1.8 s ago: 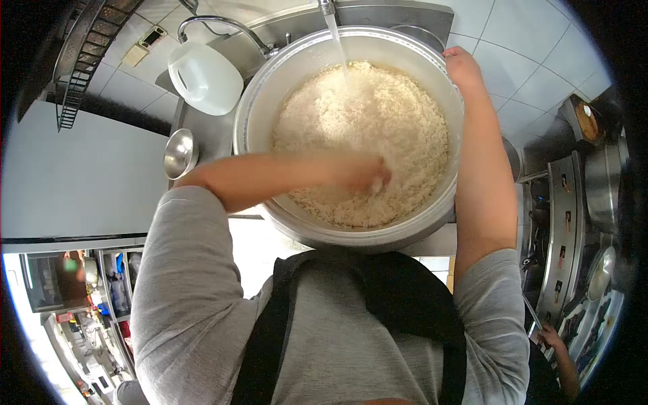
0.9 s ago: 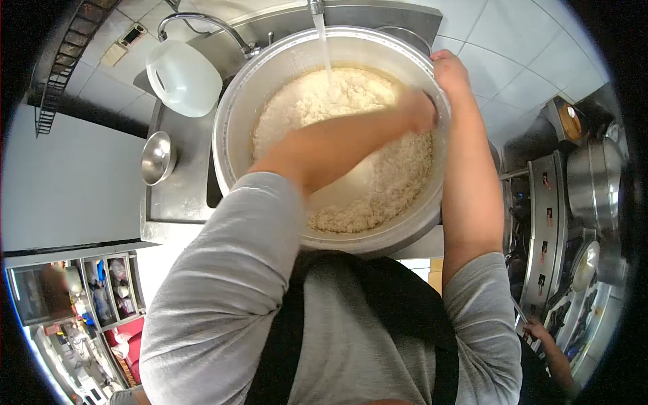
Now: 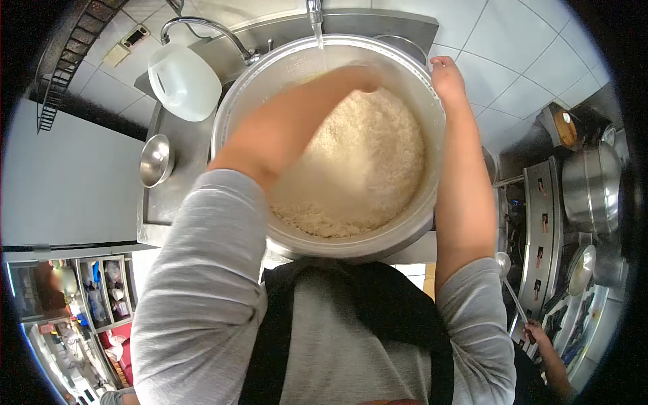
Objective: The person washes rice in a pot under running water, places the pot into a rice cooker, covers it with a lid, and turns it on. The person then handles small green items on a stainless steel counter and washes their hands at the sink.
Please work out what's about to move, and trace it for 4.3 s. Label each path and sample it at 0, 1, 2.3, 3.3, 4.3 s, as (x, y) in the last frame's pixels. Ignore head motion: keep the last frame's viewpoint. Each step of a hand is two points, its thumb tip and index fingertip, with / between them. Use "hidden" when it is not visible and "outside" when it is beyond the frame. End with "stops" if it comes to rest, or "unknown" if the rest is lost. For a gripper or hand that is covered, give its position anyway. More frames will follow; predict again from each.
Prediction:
left hand: (376, 84)/(374, 84) (270, 128)/(276, 116) (330, 118)/(340, 93) (314, 107)/(336, 92) (446, 151)/(445, 168)
right hand: (435, 60)/(433, 60) (437, 57)/(435, 60) (432, 59)/(434, 63) (429, 59)/(430, 62) (424, 67)/(430, 69)

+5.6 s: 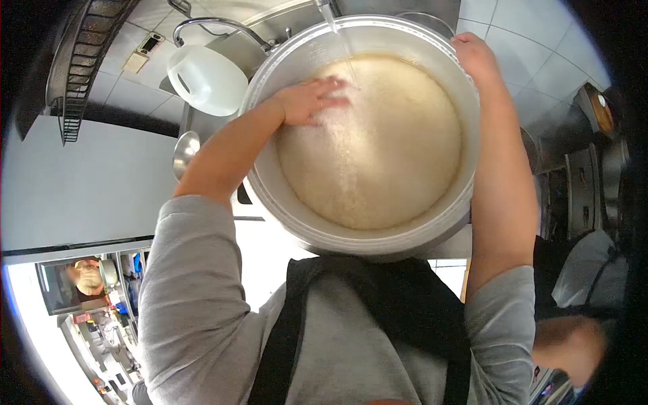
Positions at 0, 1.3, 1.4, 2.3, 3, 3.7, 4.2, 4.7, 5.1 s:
large metal pot of rice: (362, 137) (367, 135) (366, 137) (346, 143) (342, 146) (349, 144) (348, 146) (342, 147) (335, 150)
left hand: (322, 126)/(351, 104) (385, 54)/(391, 55) (363, 80)/(357, 62) (258, 148)/(245, 131) (254, 148)/(243, 132) (258, 147)/(246, 132) (257, 149)/(247, 133) (259, 150)/(245, 137) (256, 152)/(242, 141)
right hand: (452, 37)/(455, 42) (448, 39)/(454, 43) (448, 38)/(453, 42) (423, 23)/(425, 16) (314, 105)/(345, 120) (324, 125)/(352, 122) (311, 96)/(327, 116) (318, 134)/(354, 124) (323, 129)/(353, 122)

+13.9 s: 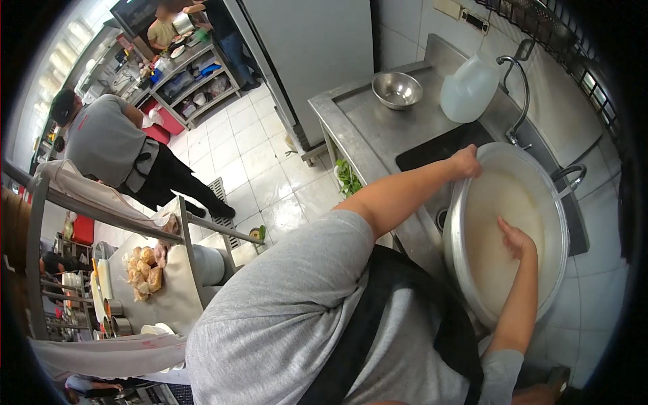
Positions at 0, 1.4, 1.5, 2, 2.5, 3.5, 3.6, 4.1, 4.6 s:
left hand: (479, 175)/(474, 157) (477, 174)/(475, 158) (479, 170)/(477, 153) (476, 175)/(474, 156) (480, 176)/(477, 156) (477, 175)/(475, 160) (478, 173)/(479, 158) (479, 173)/(481, 169) (478, 175)/(476, 159)

